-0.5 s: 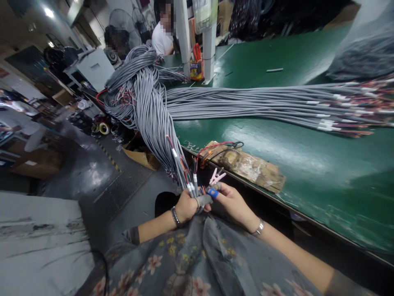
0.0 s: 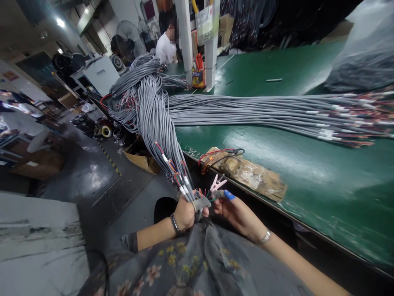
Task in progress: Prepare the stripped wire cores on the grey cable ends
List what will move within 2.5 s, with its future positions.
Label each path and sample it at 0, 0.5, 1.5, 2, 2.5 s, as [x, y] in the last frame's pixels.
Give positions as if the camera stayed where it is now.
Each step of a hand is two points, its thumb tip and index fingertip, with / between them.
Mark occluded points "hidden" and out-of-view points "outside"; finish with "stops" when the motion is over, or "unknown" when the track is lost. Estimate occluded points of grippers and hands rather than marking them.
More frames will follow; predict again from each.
right hand: [223, 191]/[216, 198] [226, 177]/[215, 185] [214, 197]/[214, 201] stops

